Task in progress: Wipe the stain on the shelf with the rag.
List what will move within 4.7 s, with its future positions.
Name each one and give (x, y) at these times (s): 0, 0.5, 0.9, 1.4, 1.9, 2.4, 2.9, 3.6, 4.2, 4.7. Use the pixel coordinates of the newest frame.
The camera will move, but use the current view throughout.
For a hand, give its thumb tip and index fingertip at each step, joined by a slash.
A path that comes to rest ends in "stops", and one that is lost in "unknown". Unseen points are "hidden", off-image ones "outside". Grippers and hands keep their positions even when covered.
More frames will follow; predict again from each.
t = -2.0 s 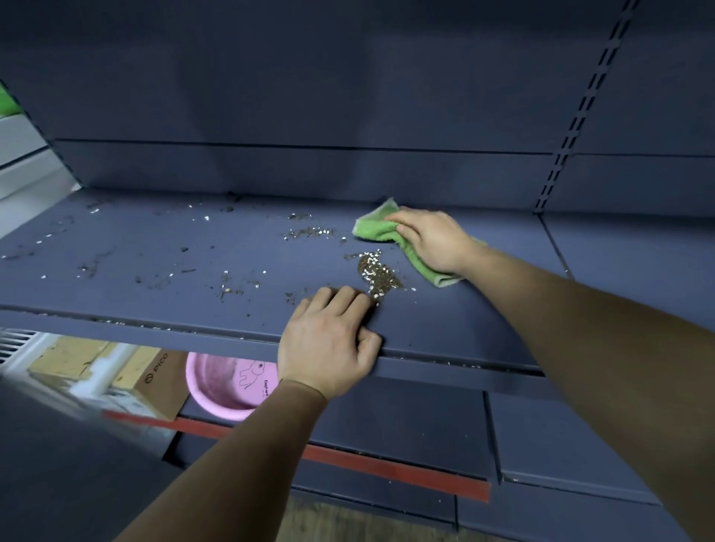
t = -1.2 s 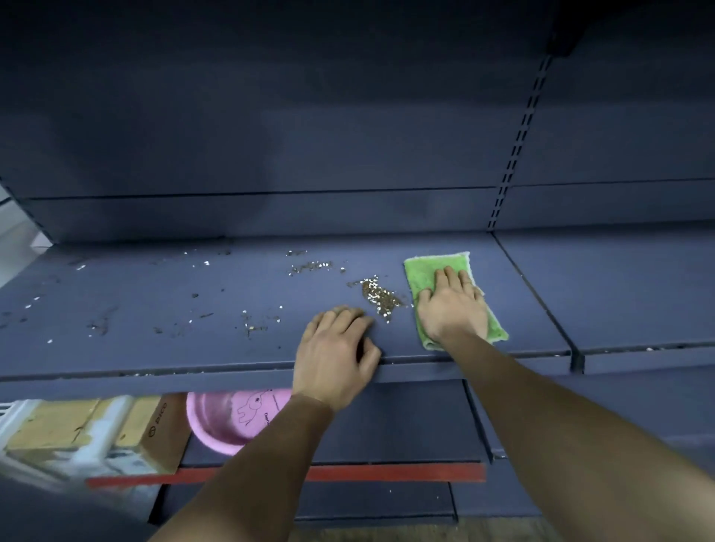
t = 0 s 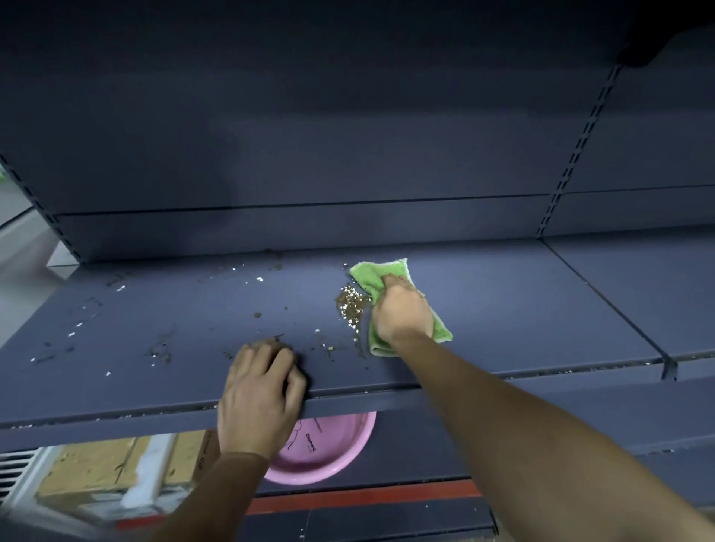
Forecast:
green rag: (393, 302) (340, 309) (327, 309) (396, 266) (317, 278) (299, 292) (369, 323) (259, 319) (192, 322) (281, 251)
pile of brown and white crumbs: (352, 305) (295, 316) (289, 317) (289, 317) (289, 317) (280, 321) (267, 324) (203, 324) (141, 335) (158, 327)
left hand: (288, 367)/(286, 368) (281, 375)/(282, 367) (266, 374)/(270, 356) (221, 379)/(218, 362) (223, 377)/(220, 357) (225, 381)/(223, 362) (218, 381)/(219, 362) (78, 386)/(79, 372) (83, 385)/(79, 372) (81, 373)/(83, 361)
right hand: (386, 298)/(386, 280) (326, 311)/(330, 284) (323, 307)/(318, 285) (387, 260)/(389, 258) (305, 271)/(299, 263) (287, 280)/(280, 272) (356, 310)/(361, 301) (250, 319)/(259, 302) (187, 323)/(194, 296) (278, 254)/(276, 235)

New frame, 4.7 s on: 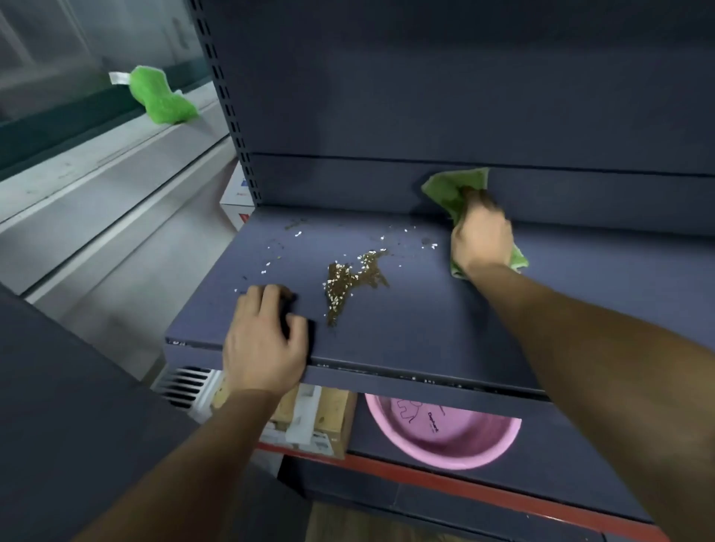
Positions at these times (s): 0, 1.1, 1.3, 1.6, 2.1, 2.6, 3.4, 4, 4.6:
green rag: (471, 218) (395, 237) (364, 255) (421, 247) (383, 268) (343, 283) (343, 228) (324, 227) (283, 226)
pile of brown and white crumbs: (349, 279) (349, 279) (340, 284) (339, 281) (339, 281) (303, 285) stops
left hand: (291, 314)/(287, 301) (293, 317)/(291, 308) (292, 318)/(289, 310) (292, 318)/(288, 312) (293, 316)/(287, 309) (218, 305)/(216, 288) (227, 290)/(221, 278) (227, 291)/(223, 280) (222, 292)/(211, 263)
right hand: (471, 221)/(466, 199) (385, 230)/(376, 222) (357, 243)/(346, 236) (414, 231)/(405, 218) (380, 243)/(377, 235) (334, 275)/(340, 252) (334, 217)/(329, 208) (315, 216)/(307, 209) (277, 209)/(261, 208)

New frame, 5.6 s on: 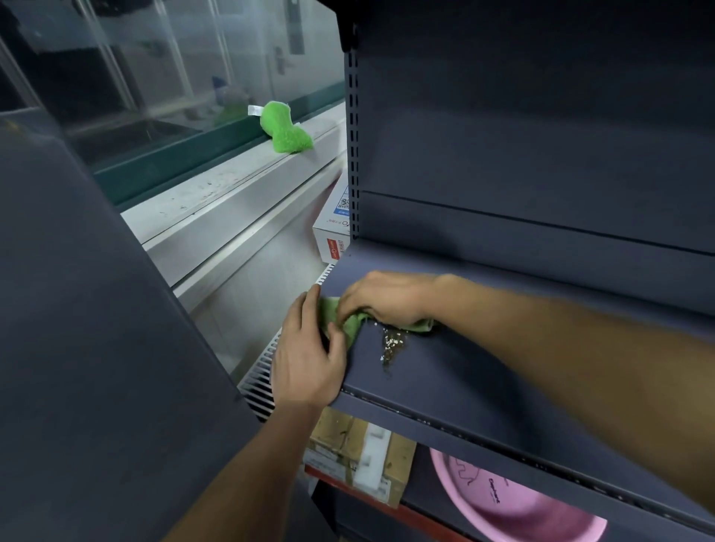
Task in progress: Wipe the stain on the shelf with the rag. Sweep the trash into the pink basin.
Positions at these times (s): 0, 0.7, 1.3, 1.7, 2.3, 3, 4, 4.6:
green rag: (363, 316) (375, 288) (439, 280) (492, 308) (542, 350) (534, 347) (547, 354) (505, 354)
pink plastic basin: (514, 495) (514, 495) (514, 495) (514, 495) (514, 495) (517, 486) (439, 480) (318, 361)
left hand: (334, 322)/(315, 283) (334, 324)/(325, 293) (334, 325)/(327, 297) (339, 340)/(331, 308) (388, 451)/(390, 411) (496, 518)/(454, 485) (403, 515)/(389, 490) (302, 414)/(293, 396)
right hand: (370, 313)/(338, 324) (385, 276)/(351, 284) (437, 278)/(421, 265) (489, 303)/(479, 279) (534, 357)/(527, 334) (530, 349)/(529, 326) (526, 360)/(524, 330) (476, 342)/(493, 316)

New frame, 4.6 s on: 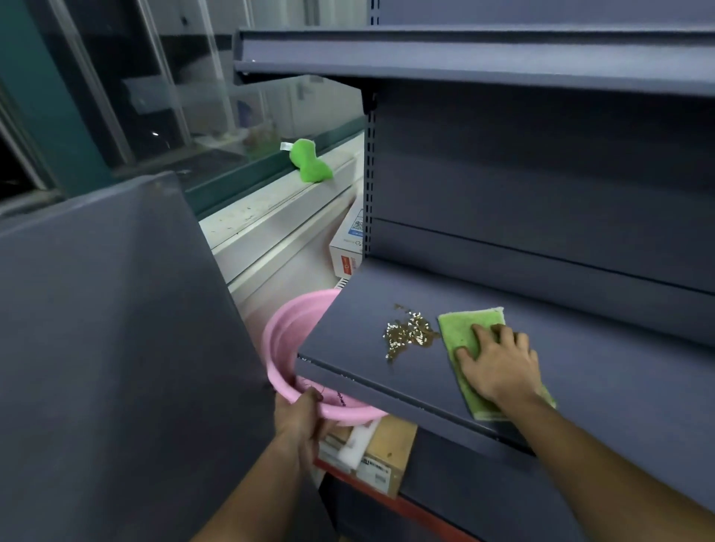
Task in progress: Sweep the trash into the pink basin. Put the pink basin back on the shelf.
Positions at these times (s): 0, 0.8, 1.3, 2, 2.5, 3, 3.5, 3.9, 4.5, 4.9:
green rag: (487, 358) (394, 325) (323, 308) (310, 314) (336, 316) (281, 310) (303, 382) (340, 442) (333, 538) outside
pink plastic basin: (335, 355) (321, 348) (314, 348) (308, 348) (311, 348) (304, 341) (320, 369) (351, 451) outside outside
pile of brown and white crumbs: (408, 332) (363, 319) (293, 358) (293, 363) (293, 353) (286, 364) (338, 395) (388, 423) (395, 507) outside
left hand: (320, 399)/(312, 386) (309, 390)/(303, 369) (308, 390)/(304, 374) (306, 392)/(304, 377) (307, 389)/(300, 367) (306, 376)/(287, 352) (312, 404)/(303, 379) (311, 487)/(310, 449) outside/(296, 538) outside
right hand: (463, 347)/(479, 326) (387, 315)/(391, 296) (321, 289)/(318, 269) (301, 297)/(296, 281) (323, 301)/(318, 285) (293, 291)/(292, 261) (310, 306)/(296, 310) (347, 339)/(335, 334) (466, 513)/(468, 466) outside

